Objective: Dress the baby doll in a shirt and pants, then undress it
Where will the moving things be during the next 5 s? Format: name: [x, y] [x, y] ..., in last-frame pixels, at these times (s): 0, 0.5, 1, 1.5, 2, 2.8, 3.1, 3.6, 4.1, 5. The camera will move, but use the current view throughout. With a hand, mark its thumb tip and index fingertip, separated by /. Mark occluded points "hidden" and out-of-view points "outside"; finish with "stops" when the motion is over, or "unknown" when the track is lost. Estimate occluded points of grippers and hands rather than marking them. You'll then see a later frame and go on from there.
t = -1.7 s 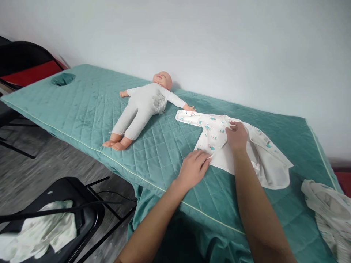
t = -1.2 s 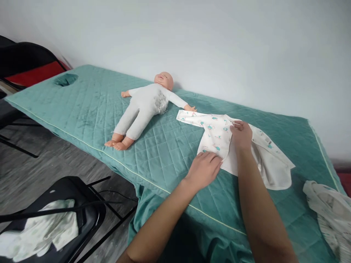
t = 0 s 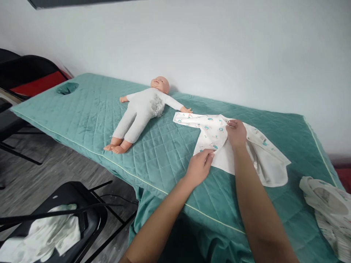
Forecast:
white baby shirt with teal print: [235, 148] [235, 148] [231, 147] [230, 147] [229, 145] [230, 146] [228, 145] [230, 145] [230, 147] [228, 145]
left hand: [214, 156]/[217, 155] [210, 153]/[213, 154] [184, 144]/[186, 142] [196, 150]/[198, 143] [198, 150]/[201, 144] [199, 151]/[204, 147] [200, 150]/[205, 148] [200, 151]/[205, 148] [199, 151]/[205, 148] [208, 156]/[215, 153]
right hand: [227, 127]/[229, 122] [224, 129]/[225, 125] [216, 124]/[216, 115] [212, 129]/[211, 124] [209, 122]/[212, 119] [262, 141]/[262, 134] [275, 148]/[278, 152] [252, 145]/[253, 139] [271, 135]/[270, 130] [232, 136]/[242, 130]

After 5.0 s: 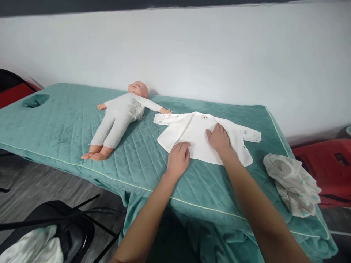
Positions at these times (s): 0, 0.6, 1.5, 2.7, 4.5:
baby doll with white cloth body: [122, 111] [122, 111] [122, 111] [122, 111] [151, 103]
left hand: [187, 151]/[192, 146] [197, 140]/[197, 134] [195, 122]/[192, 112] [199, 125]/[200, 122] [121, 104]/[129, 104]
right hand: [208, 130]/[217, 124] [209, 128]/[220, 120] [219, 125]/[223, 120] [205, 132]/[202, 126] [154, 73]/[168, 64]

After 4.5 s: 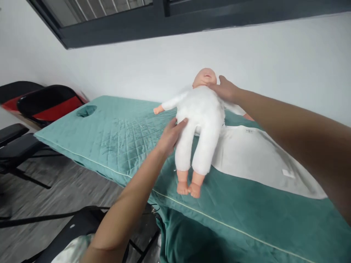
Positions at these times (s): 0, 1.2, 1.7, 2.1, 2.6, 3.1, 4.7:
baby doll with white cloth body: [200, 115] [258, 142] [252, 143] [267, 148] [281, 153] [281, 154] [262, 147]
white baby shirt with teal print: [252, 153] [252, 153] [249, 156] [250, 156] [253, 156] [253, 155] [266, 154]
left hand: [188, 118]/[189, 117] [230, 138]/[230, 136] [223, 136]/[222, 135] [219, 132]/[219, 132] [215, 132]/[215, 130] [229, 135]/[229, 136] [244, 126]/[245, 130]
right hand: [206, 87]/[217, 78] [243, 122]/[240, 112] [223, 129]/[220, 123] [234, 129]/[232, 124] [235, 134]/[238, 130] [230, 133]/[236, 129] [300, 144]/[300, 136]

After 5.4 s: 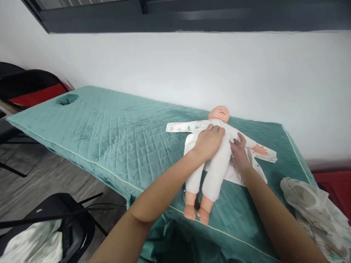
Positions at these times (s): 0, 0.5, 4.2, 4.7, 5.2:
baby doll with white cloth body: [215, 145] [214, 144] [208, 143] [208, 143] [212, 145]
white baby shirt with teal print: [222, 152] [224, 149] [228, 147] [228, 147] [223, 143]
left hand: [220, 135]/[219, 136] [207, 161]/[207, 151] [252, 144]/[246, 143] [245, 143]/[242, 142] [229, 128]/[229, 128]
right hand: [229, 141]/[238, 133] [230, 142]/[237, 136] [295, 140]/[283, 144] [273, 140]/[260, 138] [241, 157]/[237, 137]

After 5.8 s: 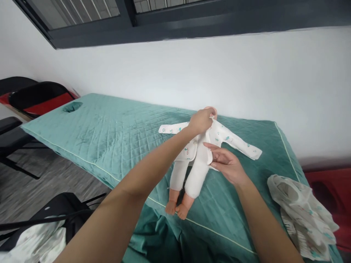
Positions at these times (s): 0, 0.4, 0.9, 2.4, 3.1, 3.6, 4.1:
left hand: [208, 120]/[215, 116] [206, 128]/[204, 123] [199, 122]/[200, 120] [174, 159]/[176, 149] [175, 158]/[176, 154] [173, 158]/[172, 159] [173, 159]/[171, 160]
right hand: [211, 164]/[211, 152] [213, 159]/[211, 152] [199, 164]/[193, 152] [221, 174]/[225, 164] [222, 177]/[226, 166] stops

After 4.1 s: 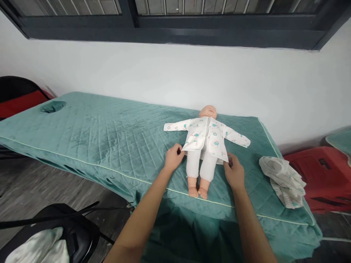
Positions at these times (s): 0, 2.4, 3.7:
left hand: [182, 151]/[181, 153] [168, 129]/[159, 123] [192, 127]/[196, 129]
right hand: [226, 161]/[226, 154] [252, 140]/[256, 137] [220, 131]/[218, 130]

